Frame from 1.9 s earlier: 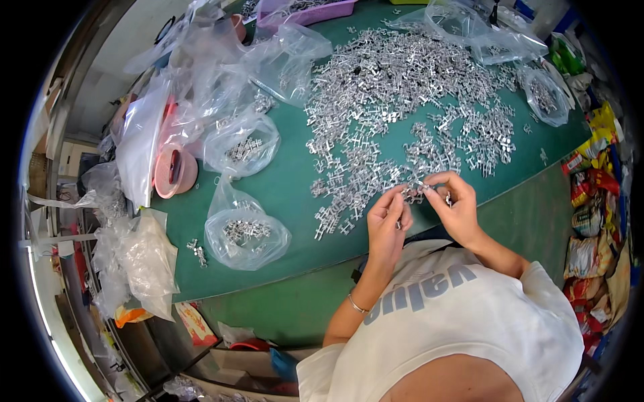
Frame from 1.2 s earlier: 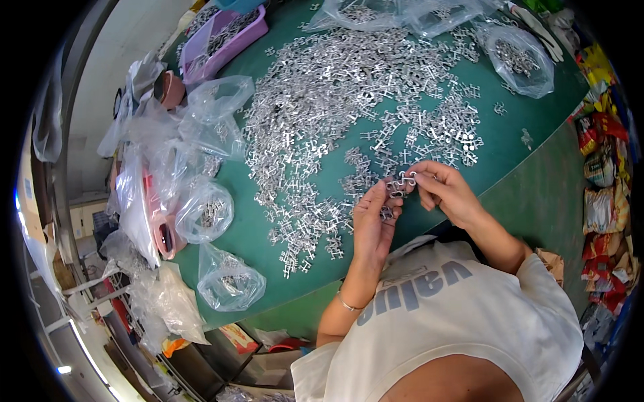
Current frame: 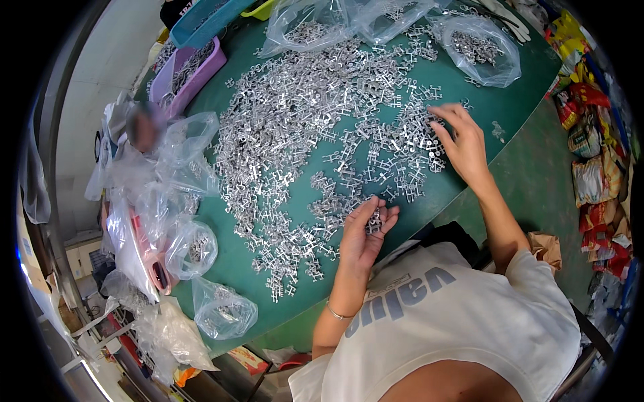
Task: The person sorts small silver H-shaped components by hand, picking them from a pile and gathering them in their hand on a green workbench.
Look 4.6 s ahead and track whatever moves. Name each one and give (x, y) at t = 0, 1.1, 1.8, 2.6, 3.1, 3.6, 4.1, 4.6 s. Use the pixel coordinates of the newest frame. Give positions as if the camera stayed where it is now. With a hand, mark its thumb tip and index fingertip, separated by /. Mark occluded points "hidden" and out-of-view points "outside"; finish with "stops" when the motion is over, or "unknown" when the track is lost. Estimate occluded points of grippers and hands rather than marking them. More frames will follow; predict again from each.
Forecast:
handful of silver H-shaped components: (373, 222) (377, 199) (369, 199) (332, 188) (333, 194) (368, 213) (361, 209) (362, 206)
left hand: (372, 200)/(380, 199) (396, 183)/(395, 174) (389, 185)/(388, 178) (348, 171)/(349, 170) (346, 178)/(345, 176) (367, 193)/(378, 190) (360, 195)/(362, 189) (362, 199)/(359, 181)
right hand: (435, 124)/(433, 111) (414, 179)/(413, 177) (411, 182)/(413, 177) (404, 138)/(397, 129) (396, 157)/(390, 152) (389, 169)/(386, 163) (395, 137)/(386, 129) (407, 162)/(392, 136)

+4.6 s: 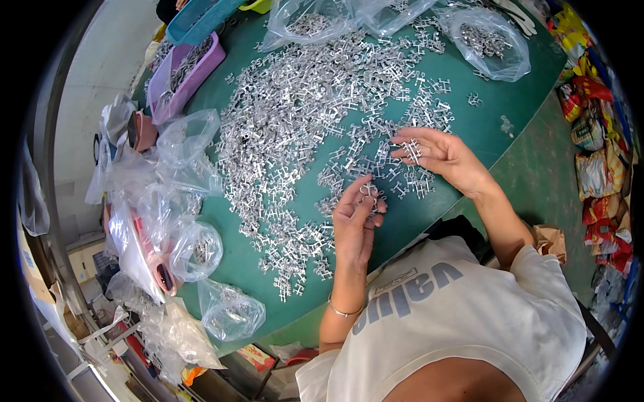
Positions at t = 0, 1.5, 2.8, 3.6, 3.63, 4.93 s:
handful of silver H-shaped components: (371, 204) (355, 261) (333, 284) (308, 302) (308, 302) (312, 292)
left hand: (372, 197)/(368, 178) (353, 241)/(362, 236) (338, 273)/(332, 263) (304, 294)/(294, 287) (304, 295)/(295, 288) (311, 285)/(302, 277)
right hand: (418, 158)/(402, 131) (424, 56)/(414, 50) (345, 218)/(323, 205) (318, 266)/(293, 265) (320, 263)/(295, 262) (333, 208)/(322, 204)

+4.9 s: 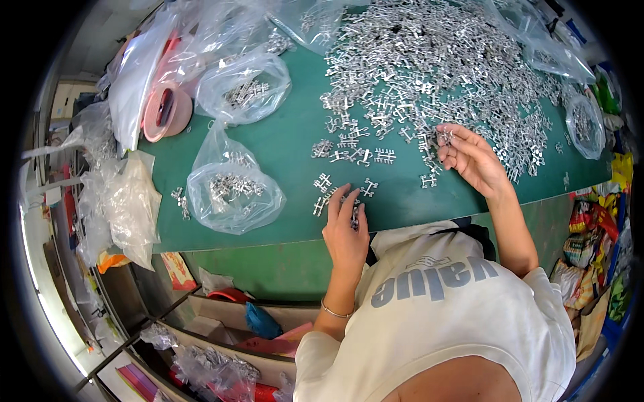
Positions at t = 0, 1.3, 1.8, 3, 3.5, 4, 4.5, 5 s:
handful of silver H-shaped components: (355, 215) (404, 199) (409, 195) (409, 205) (411, 202) (241, 232) (175, 205) (189, 231)
clear plastic bag of silver components: (233, 189) (233, 189) (233, 189) (233, 189) (233, 189) (233, 189) (191, 174) (187, 175)
left hand: (357, 206)/(355, 191) (415, 190)/(413, 180) (421, 187)/(419, 176) (420, 196)/(417, 184) (421, 194)/(417, 182) (237, 214)/(222, 223) (168, 190)/(175, 194) (182, 214)/(183, 212)
right hand: (452, 137)/(440, 128) (465, 163)/(470, 154) (447, 146)/(453, 140) (544, 138)/(538, 139) (558, 144)/(563, 142) (461, 128)/(440, 120) (258, 159)/(248, 145) (293, 161)/(272, 139)

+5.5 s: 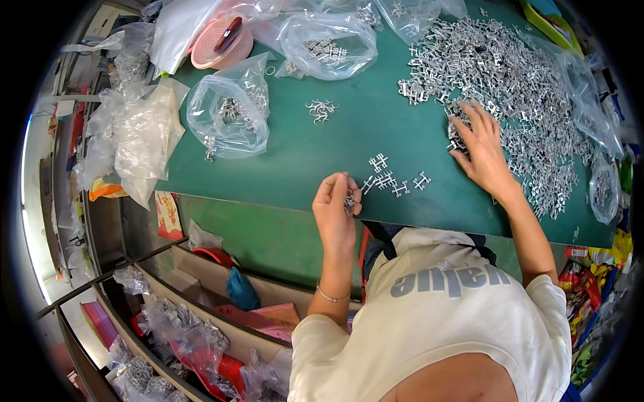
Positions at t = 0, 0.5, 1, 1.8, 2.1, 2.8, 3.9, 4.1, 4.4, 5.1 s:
handful of silver H-shaped components: (349, 202) (353, 195) (353, 196) (358, 193) (362, 189) (393, 179) (412, 176) (409, 181) (432, 180) (456, 178)
silver H-shaped component: hidden hidden hidden hidden hidden hidden hidden (487, 174) (525, 187) (566, 184)
left hand: (344, 177)/(349, 174) (364, 189)/(357, 181) (361, 189)/(354, 183) (366, 186)/(358, 179) (370, 182)/(365, 175) (402, 173)/(399, 158) (425, 171)/(426, 153) (413, 164)/(417, 152) (427, 153)/(443, 153) (456, 158)/(462, 155)
right hand: (453, 150)/(450, 119) (440, 187)/(435, 169) (423, 188)/(419, 164) (398, 171)/(399, 162) (444, 146)/(435, 158) (435, 189)/(441, 173) (442, 167)/(437, 164) (475, 164)/(469, 161) (537, 179)/(522, 166) (564, 192)/(566, 169)

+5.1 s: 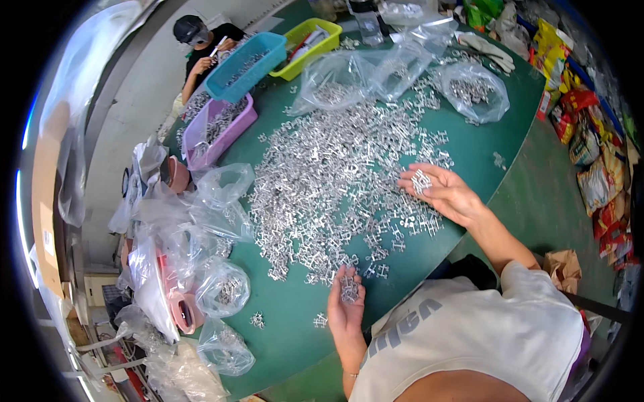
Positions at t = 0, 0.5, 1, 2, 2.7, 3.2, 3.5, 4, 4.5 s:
handful of silver H-shaped components: (349, 288) (351, 282) (351, 279) (354, 259) (357, 248) (352, 257) (353, 261) (353, 266) (357, 264)
silver H-shaped component: (421, 181) (415, 177) (387, 201) (365, 229) (397, 137) (410, 96) (410, 94) hidden hidden
left hand: (333, 281)/(342, 268) (340, 271)/(346, 257) (336, 268)/(343, 255) (366, 244)/(361, 241) (371, 234)/(372, 232) (362, 241)/(364, 238) (365, 246)/(366, 241) (363, 252)/(364, 248) (367, 249)/(369, 244)
right hand: (425, 191)/(410, 168) (421, 185)/(406, 162) (389, 202)/(372, 189) (377, 235)/(349, 214) (400, 209)/(399, 214) (409, 93)/(400, 83) (409, 97)/(399, 86) (397, 103)/(404, 101) (393, 65)/(393, 69)

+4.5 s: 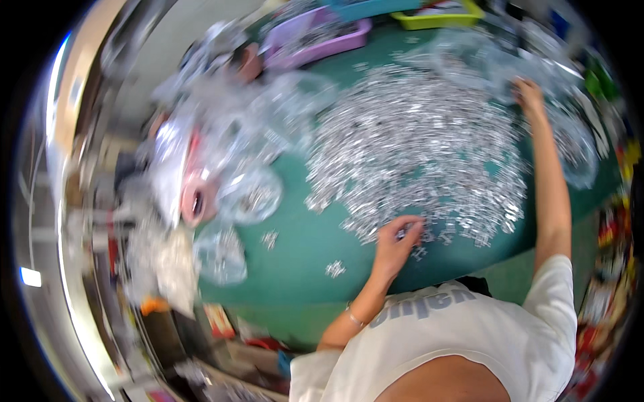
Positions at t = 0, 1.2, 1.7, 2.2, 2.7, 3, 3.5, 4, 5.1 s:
handful of silver H-shaped components: (401, 233) (352, 266) (316, 289) (325, 286) (317, 290) (316, 287) (349, 263) (361, 246) (515, 205)
silver H-shaped component: hidden (375, 240) (356, 259) (356, 259) (348, 253) (343, 248) (438, 203) hidden hidden
left hand: (419, 225)/(421, 221) (336, 253)/(351, 242) (321, 273)/(323, 268) (322, 273)/(325, 265) (302, 277)/(312, 277) (298, 278)/(310, 270) (335, 265)/(341, 238) (349, 246)/(356, 221) (440, 204)/(442, 178)
right hand: (515, 76)/(513, 78) (383, 239)/(380, 240) (368, 254)/(365, 247) (410, 222)/(390, 217) (349, 271)/(335, 255) (350, 259)/(342, 245) (436, 190)/(424, 196) (476, 69)/(473, 60) (530, 192)/(512, 170)

